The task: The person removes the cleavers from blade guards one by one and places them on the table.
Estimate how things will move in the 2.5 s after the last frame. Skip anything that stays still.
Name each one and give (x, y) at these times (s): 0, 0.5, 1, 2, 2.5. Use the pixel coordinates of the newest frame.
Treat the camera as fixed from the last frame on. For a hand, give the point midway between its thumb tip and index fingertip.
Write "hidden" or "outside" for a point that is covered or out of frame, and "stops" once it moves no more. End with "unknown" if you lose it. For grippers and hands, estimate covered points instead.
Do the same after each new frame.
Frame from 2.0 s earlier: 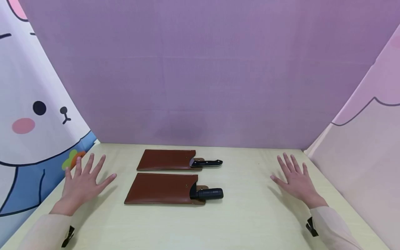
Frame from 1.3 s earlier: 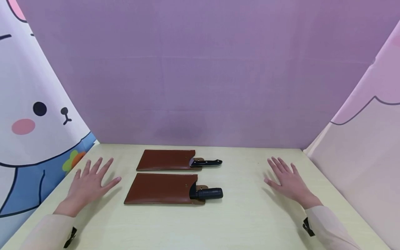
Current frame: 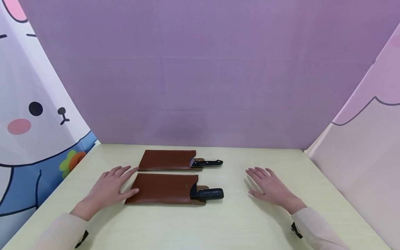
left hand: (136, 180) (145, 183) (154, 186) (165, 192) (165, 193)
right hand: (247, 181) (238, 185) (227, 189) (204, 195) (200, 196)

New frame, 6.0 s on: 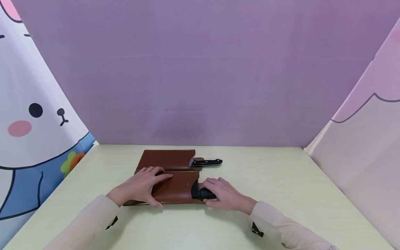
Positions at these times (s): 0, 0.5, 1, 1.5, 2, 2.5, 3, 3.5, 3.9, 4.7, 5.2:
right hand: (201, 196) (202, 197) (202, 197) (203, 196) (204, 196) (206, 195) (207, 195) (209, 196) (210, 196) (213, 196) (217, 197)

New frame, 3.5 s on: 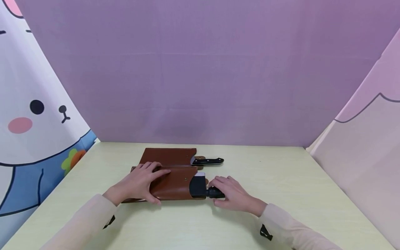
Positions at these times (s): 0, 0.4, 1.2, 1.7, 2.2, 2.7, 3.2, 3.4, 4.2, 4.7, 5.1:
black cleaver with thick black handle: (201, 188) (201, 188) (203, 188) (204, 188) (205, 188) (206, 188) (207, 188) (208, 188) (209, 189) (210, 189) (212, 189)
right hand: (210, 195) (211, 195) (214, 195) (218, 196) (221, 196) (222, 195) (224, 196) (224, 196) (228, 197) (230, 197) (232, 198)

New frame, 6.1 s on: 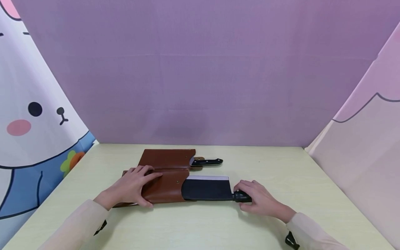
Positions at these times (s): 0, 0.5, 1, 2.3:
black cleaver with thick black handle: (216, 190) (218, 191) (221, 191) (230, 190)
right hand: (237, 199) (239, 199) (242, 199) (252, 198)

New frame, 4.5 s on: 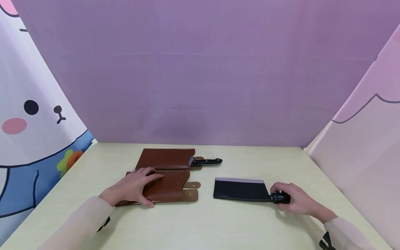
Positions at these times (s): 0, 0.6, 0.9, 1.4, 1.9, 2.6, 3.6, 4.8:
black cleaver with thick black handle: (251, 192) (251, 192) (250, 192) (250, 191) (251, 192) (251, 193) (242, 191) (242, 191)
left hand: (158, 190) (158, 190) (158, 191) (158, 191) (157, 192) (156, 192) (156, 176) (159, 160)
right hand: (275, 201) (273, 199) (273, 198) (273, 197) (273, 198) (271, 196) (245, 180) (215, 161)

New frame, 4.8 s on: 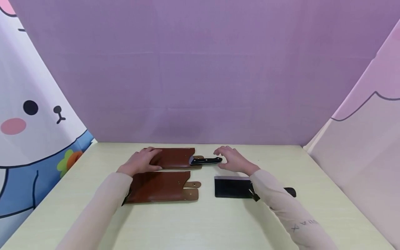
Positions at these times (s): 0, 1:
right hand: (215, 160) (206, 161)

